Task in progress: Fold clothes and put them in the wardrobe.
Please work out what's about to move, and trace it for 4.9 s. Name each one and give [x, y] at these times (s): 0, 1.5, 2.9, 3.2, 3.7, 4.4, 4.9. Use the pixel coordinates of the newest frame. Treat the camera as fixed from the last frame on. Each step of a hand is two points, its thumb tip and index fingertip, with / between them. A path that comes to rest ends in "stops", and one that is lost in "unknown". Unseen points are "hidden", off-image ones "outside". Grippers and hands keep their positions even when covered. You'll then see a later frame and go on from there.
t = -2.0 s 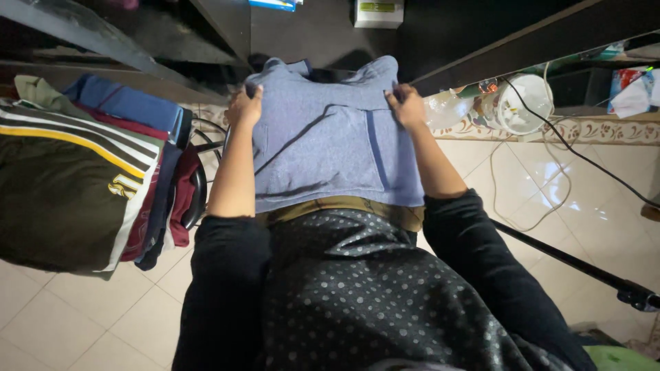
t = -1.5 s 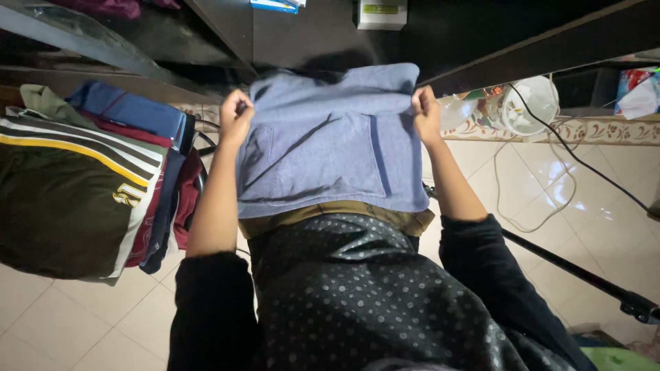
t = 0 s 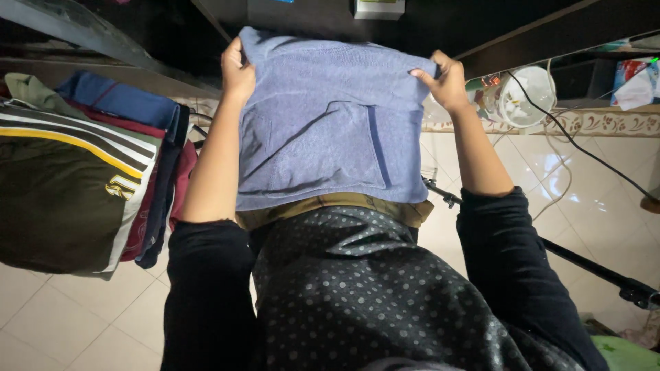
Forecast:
light blue T-shirt with navy trim: [332, 122] [326, 136] [326, 139] [325, 142] [323, 137] [321, 139] [312, 136]
left hand: [256, 58]/[261, 34] [269, 125]/[262, 109] [251, 121]/[256, 117] [254, 148]/[256, 143] [252, 83]/[242, 65] [276, 113]/[254, 83] [262, 140]/[254, 118]
right hand: [410, 73]/[428, 71] [416, 141]/[416, 127] [399, 137]/[402, 132] [398, 137]/[395, 137] [366, 92]/[371, 81] [359, 111]/[358, 93] [334, 138]/[339, 129]

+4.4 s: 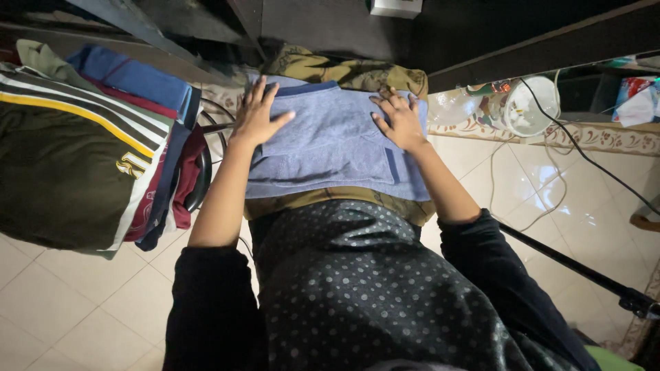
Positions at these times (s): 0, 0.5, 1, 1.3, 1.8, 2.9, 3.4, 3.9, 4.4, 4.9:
light blue T-shirt with navy trim: [334, 139] [327, 135] [326, 143] [333, 141] [338, 150] [340, 147] [339, 144] [343, 149] [340, 148] [347, 154]
left hand: [290, 110]/[272, 77] [276, 136]/[270, 114] [296, 110]/[294, 102] [306, 108]/[301, 84] [373, 117]/[376, 95] [406, 120]/[416, 98] [410, 150]/[410, 151] [419, 171]/[422, 163] [386, 138]/[391, 118] [358, 115]/[348, 86]
right hand: [374, 114]/[375, 96] [349, 139]/[354, 130] [374, 109]/[370, 107] [375, 120]/[373, 101] [433, 126]/[423, 111] [432, 143]/[432, 126] [433, 166]/[437, 159] [437, 169]/[438, 161] [415, 127]/[415, 113] [406, 122]/[415, 100]

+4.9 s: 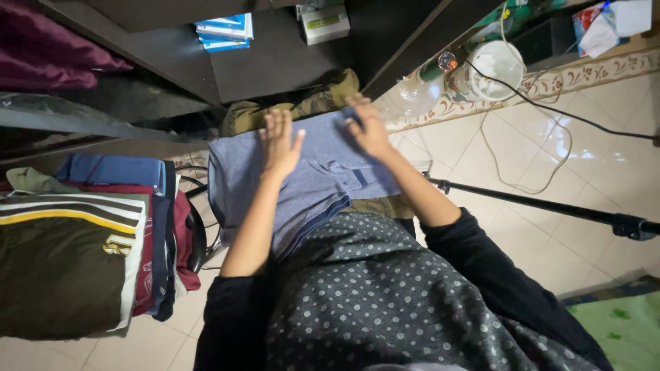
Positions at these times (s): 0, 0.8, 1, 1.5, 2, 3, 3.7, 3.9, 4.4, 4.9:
light blue T-shirt with navy trim: [305, 170] [298, 167] [294, 167] [279, 163] [286, 161] [295, 157] [295, 164] [295, 164] [294, 162] [288, 160]
left hand: [303, 131]/[285, 108] [238, 151]/[221, 132] [256, 162]/[251, 147] [240, 226]/[248, 202] [239, 163]/[234, 157] [227, 137]/[215, 134] [276, 165]/[275, 159] [278, 177]/[278, 171] [262, 141]/[247, 123] [212, 174]/[197, 172]
right hand: [348, 122]/[349, 99] [334, 131]/[331, 111] [292, 181]/[280, 154] [297, 221]/[289, 213] [312, 131]/[308, 131] [353, 121]/[353, 109] [348, 173]/[338, 161] [353, 180]/[346, 169] [303, 152]/[297, 129] [330, 112]/[331, 93]

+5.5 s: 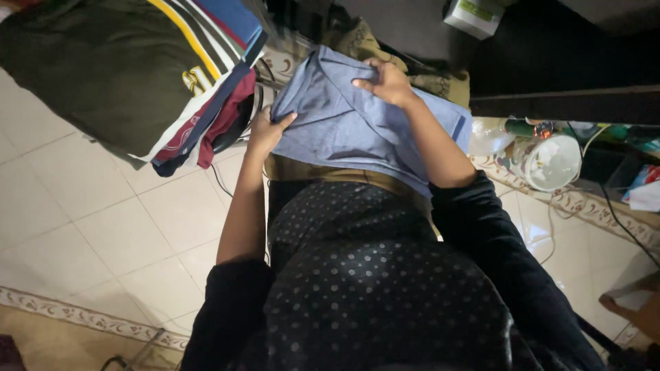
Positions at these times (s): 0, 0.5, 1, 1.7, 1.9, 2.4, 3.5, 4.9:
light blue T-shirt with navy trim: [363, 122] [336, 108] [371, 125] [393, 143] [388, 140] [387, 143] [383, 138] [402, 142]
left hand: [296, 115]/[284, 108] [244, 96]/[232, 89] [326, 104]/[313, 73] [435, 167]/[446, 136] [445, 190]/[463, 163] [454, 178]/[464, 155] [451, 209]/[457, 178] [447, 160]/[443, 161]
right hand: [354, 85]/[366, 66] [326, 59]/[330, 37] [356, 87]/[365, 49] [483, 160]/[489, 151] [463, 165]/[467, 150] [453, 210]/[459, 178] [471, 193]/[477, 181] [456, 204]/[500, 178]

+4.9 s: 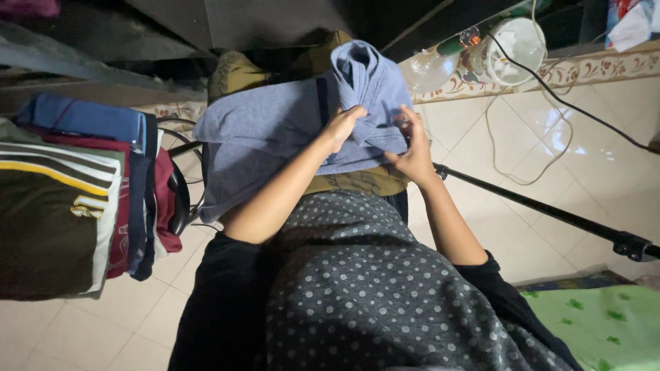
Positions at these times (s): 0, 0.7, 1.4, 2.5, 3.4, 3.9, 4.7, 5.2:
light blue T-shirt with navy trim: [307, 126] [297, 130] [292, 130] [291, 131] [291, 134] [296, 129] [297, 123] [298, 124]
left hand: [363, 110]/[365, 110] [313, 122]/[296, 82] [327, 131]/[331, 122] [306, 135]/[297, 126] [293, 96]/[287, 92] [310, 69]/[301, 69] [297, 66]/[288, 59] [301, 76]/[285, 54]
right hand: [384, 151]/[402, 105] [355, 174]/[333, 153] [378, 128]/[391, 124] [388, 156]/[389, 141] [400, 95]/[397, 96] [361, 56]/[369, 62] [370, 43]/[373, 47] [373, 42]/[374, 37]

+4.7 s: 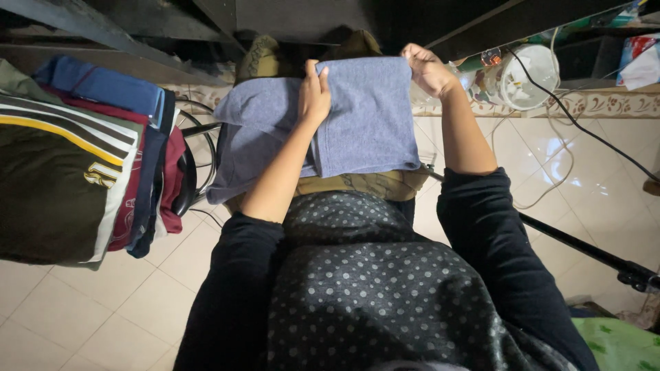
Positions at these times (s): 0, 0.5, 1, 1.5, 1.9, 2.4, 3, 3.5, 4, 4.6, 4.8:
light blue T-shirt with navy trim: [318, 124] [318, 124] [317, 127] [315, 125] [316, 127] [313, 128] [314, 129] [310, 129] [323, 149] [318, 148] [319, 143]
left hand: [326, 68]/[318, 60] [330, 78]/[317, 55] [386, 146]/[383, 103] [366, 170]/[368, 148] [349, 161]/[353, 153] [345, 172]/[353, 169] [373, 143]/[370, 141] [370, 130]/[366, 95] [358, 95]/[356, 83] [338, 88]/[332, 89] [339, 90]/[330, 92]
right hand: [401, 56]/[403, 59] [401, 55]/[403, 50] [386, 92]/[391, 70] [395, 161]/[400, 146] [402, 161]/[411, 156] [409, 169]/[418, 165] [417, 162]/[422, 143] [376, 119]/[380, 96] [397, 93]/[392, 89] [377, 89]/[376, 91] [378, 96]/[376, 96]

